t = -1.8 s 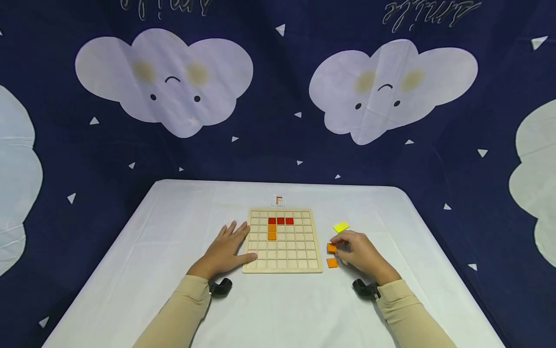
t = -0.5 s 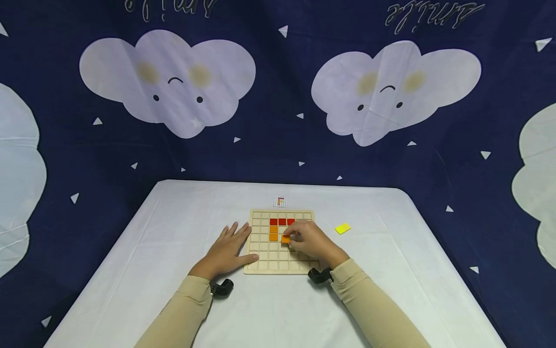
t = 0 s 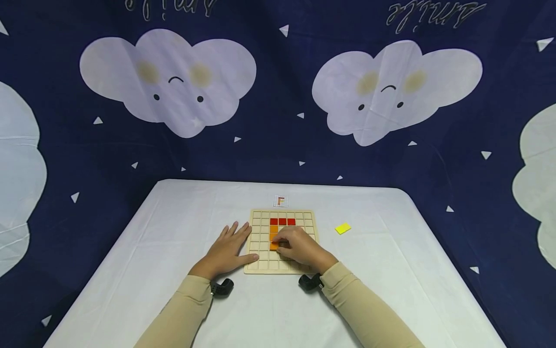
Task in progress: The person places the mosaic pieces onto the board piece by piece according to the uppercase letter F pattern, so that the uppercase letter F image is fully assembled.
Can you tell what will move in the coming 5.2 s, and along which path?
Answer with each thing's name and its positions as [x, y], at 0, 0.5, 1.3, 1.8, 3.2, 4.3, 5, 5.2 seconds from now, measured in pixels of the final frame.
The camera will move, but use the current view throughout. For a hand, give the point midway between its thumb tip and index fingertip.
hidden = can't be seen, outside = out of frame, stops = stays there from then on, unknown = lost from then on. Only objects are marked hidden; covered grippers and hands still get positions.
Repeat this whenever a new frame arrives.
orange square tile: hidden hidden hidden hidden [334, 264] [287, 254] [273, 254] [273, 254]
right hand: [275, 246] [274, 245] [274, 245] [293, 240] [332, 266] [285, 254] [269, 256] [269, 256]

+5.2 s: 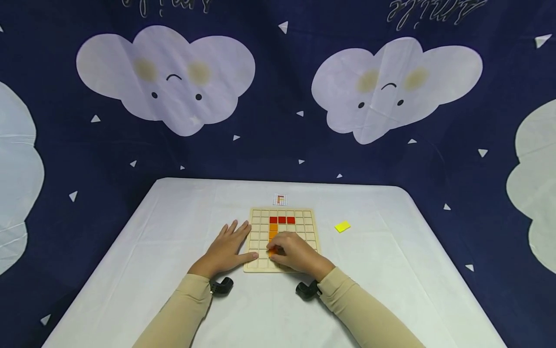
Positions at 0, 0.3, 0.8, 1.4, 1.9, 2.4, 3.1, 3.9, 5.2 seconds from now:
yellow square tile: [341, 228] [341, 228] [341, 228] [341, 228] [340, 228] [339, 229] [337, 230] [324, 230] [281, 235]
right hand: [269, 254] [269, 254] [270, 253] [287, 243] [325, 232] [344, 230] [337, 230] [323, 231] [280, 236]

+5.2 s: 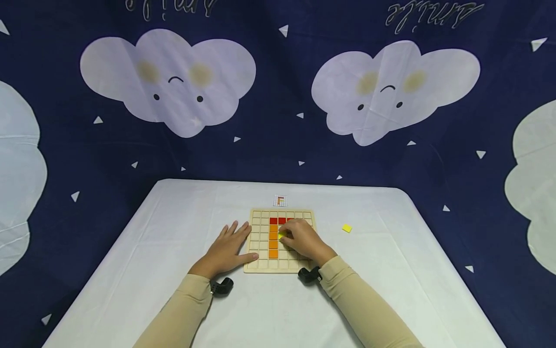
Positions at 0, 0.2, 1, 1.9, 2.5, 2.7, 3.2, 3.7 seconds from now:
yellow square tile: [347, 228] [347, 228] [347, 228] [346, 228] [345, 228] [340, 228] [321, 228] [297, 235]
right hand: [280, 237] [280, 237] [302, 225] [349, 229] [349, 229] [344, 228] [324, 229] [299, 235]

